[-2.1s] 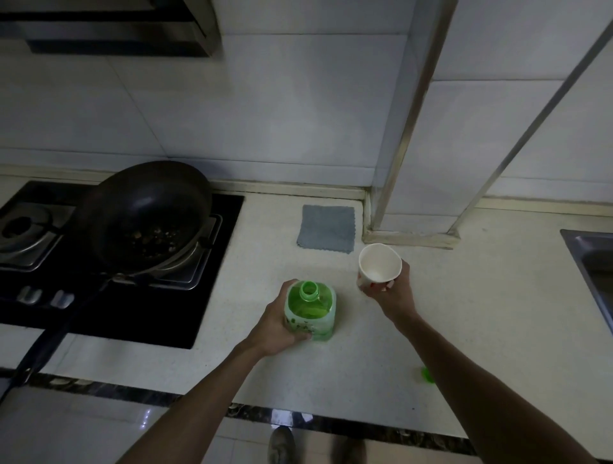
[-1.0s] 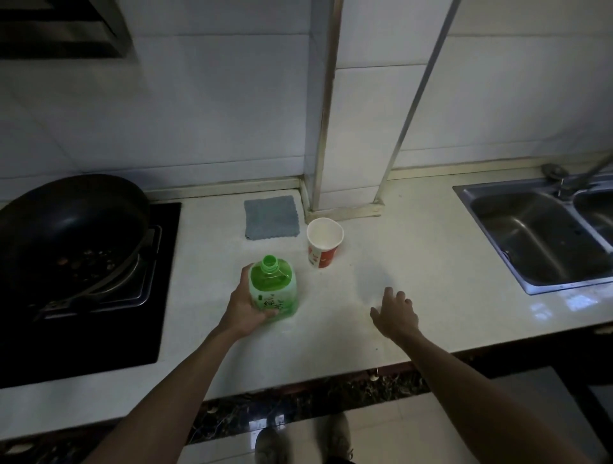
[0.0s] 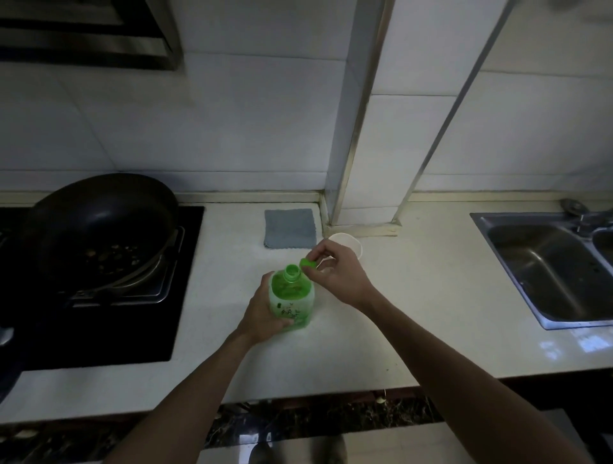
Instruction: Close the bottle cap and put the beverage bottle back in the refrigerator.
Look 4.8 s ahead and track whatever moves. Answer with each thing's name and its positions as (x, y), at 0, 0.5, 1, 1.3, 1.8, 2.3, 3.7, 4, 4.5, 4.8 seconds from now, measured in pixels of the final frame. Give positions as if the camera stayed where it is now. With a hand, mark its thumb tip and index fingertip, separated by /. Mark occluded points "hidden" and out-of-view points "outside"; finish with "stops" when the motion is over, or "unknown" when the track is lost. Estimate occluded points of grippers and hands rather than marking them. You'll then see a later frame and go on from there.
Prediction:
large green tea bottle: (291, 298) (292, 299) (292, 300) (292, 300) (292, 299) (293, 299) (290, 300) (292, 298) (290, 297) (286, 280)
green bottle cap: (307, 264) (292, 270) (290, 272) (292, 269) (292, 270) (292, 270) (290, 267) (293, 267) (292, 268) (290, 247)
left hand: (294, 325)/(285, 277) (294, 323)/(287, 275) (295, 322)/(285, 276) (297, 322)/(285, 275) (296, 323)/(287, 276) (298, 321)/(285, 277) (295, 321)/(285, 273) (294, 321)/(281, 278) (300, 321)/(284, 275) (276, 309)/(255, 275)
right hand: (304, 269)/(311, 262) (291, 276)/(283, 263) (292, 276)/(281, 265) (279, 277)/(299, 265) (288, 276)/(284, 257) (287, 249)/(310, 267) (277, 260)/(305, 270) (280, 268)/(304, 270) (286, 308)/(292, 265) (280, 289)/(292, 249)

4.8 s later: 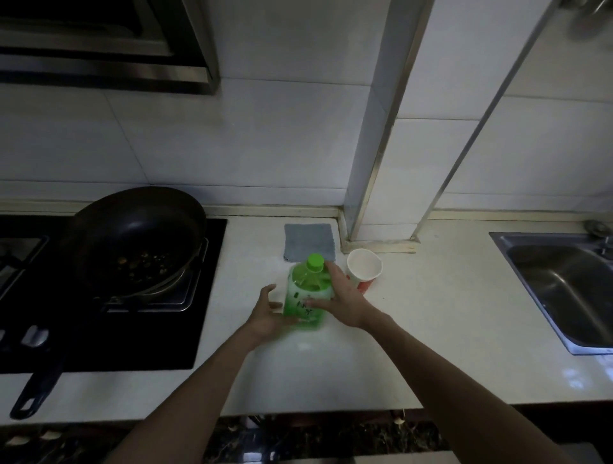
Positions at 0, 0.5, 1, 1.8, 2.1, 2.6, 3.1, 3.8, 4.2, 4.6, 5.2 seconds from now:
large green tea bottle: (309, 294) (278, 251) (214, 206) hidden hidden hidden hidden hidden hidden hidden hidden
green bottle cap: (315, 261) (279, 207) (202, 132) hidden hidden hidden hidden hidden hidden hidden hidden
left hand: (298, 322)/(277, 287) (241, 253)/(262, 270) (166, 215)/(210, 238) outside unknown
right hand: (304, 302)/(315, 263) (278, 255)/(287, 213) (222, 206)/(227, 151) unknown

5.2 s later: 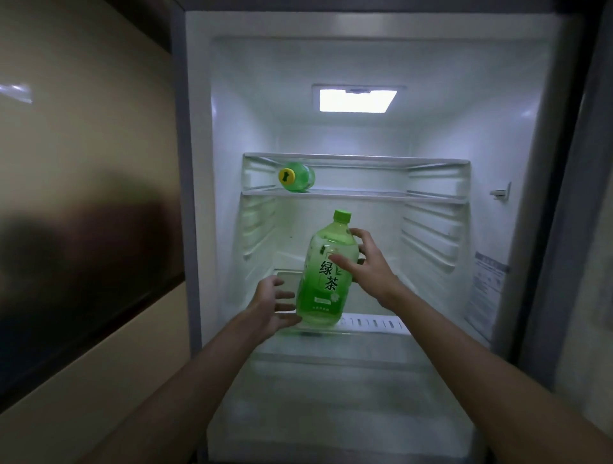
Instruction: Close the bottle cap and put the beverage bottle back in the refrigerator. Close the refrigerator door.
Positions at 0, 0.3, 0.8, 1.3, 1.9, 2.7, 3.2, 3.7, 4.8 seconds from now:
large green tea bottle: (328, 274) (324, 263) (318, 256) stops
green bottle cap: (342, 217) (331, 211) (322, 211) (324, 214) stops
left hand: (283, 284)/(296, 298) (288, 273)/(304, 287) (291, 262)/(302, 271) (298, 259)/(305, 272) (307, 278)/(291, 253) (329, 360)/(305, 342) outside unknown
right hand: (331, 255)/(343, 232) (324, 245)/(333, 224) (316, 242)/(325, 221) (317, 243)/(328, 223) (336, 273)/(343, 258) (400, 376)/(403, 350) outside unknown

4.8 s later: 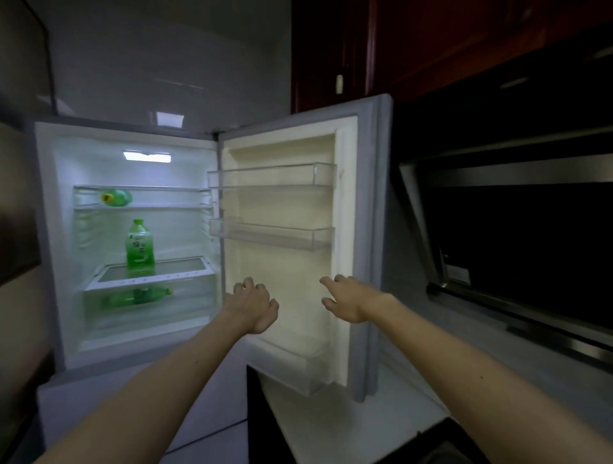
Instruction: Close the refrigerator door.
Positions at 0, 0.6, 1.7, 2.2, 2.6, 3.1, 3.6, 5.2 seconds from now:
white upper refrigerator door: (299, 244) (299, 244) (291, 254) (256, 259) (191, 248) (166, 236) (156, 235) (142, 224)
left hand: (271, 298)/(255, 294) (351, 277)/(329, 271) (364, 269)/(330, 236) (272, 272)/(233, 250) (170, 281)/(131, 270) (104, 289)/(81, 275) (36, 267)/(39, 265) unknown
right hand: (323, 296)/(323, 278) (391, 252)/(388, 226) (358, 189)/(362, 162) (270, 197)/(272, 159) (145, 201)/(164, 139) (49, 207)/(93, 148) outside/(9, 160) (14, 205)/(18, 173)

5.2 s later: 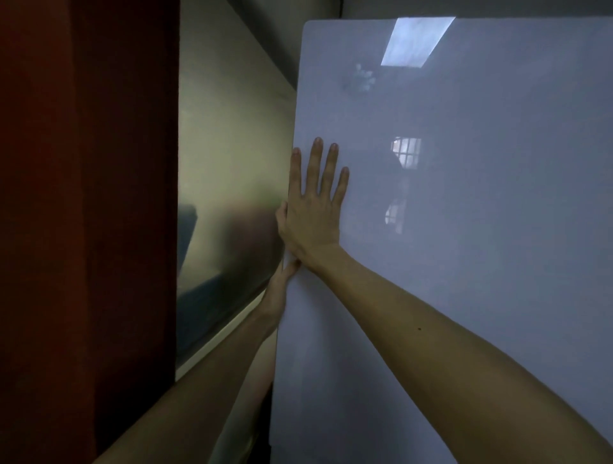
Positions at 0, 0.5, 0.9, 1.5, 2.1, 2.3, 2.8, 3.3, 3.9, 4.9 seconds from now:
white upper refrigerator door: (450, 249) (465, 260) (479, 271) (500, 287) stops

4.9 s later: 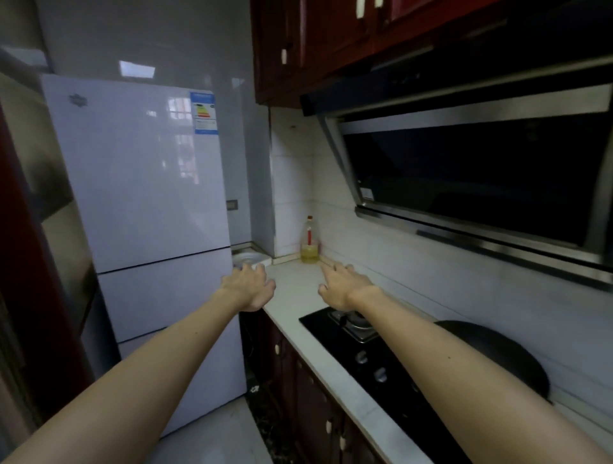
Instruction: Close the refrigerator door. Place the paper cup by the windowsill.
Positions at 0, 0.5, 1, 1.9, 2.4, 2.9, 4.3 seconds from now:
left hand: (271, 278)/(256, 275) (402, 314)/(384, 302) outside/(609, 375) outside outside outside unknown
right hand: (322, 283)/(326, 268) (462, 335)/(467, 317) outside outside outside outside unknown

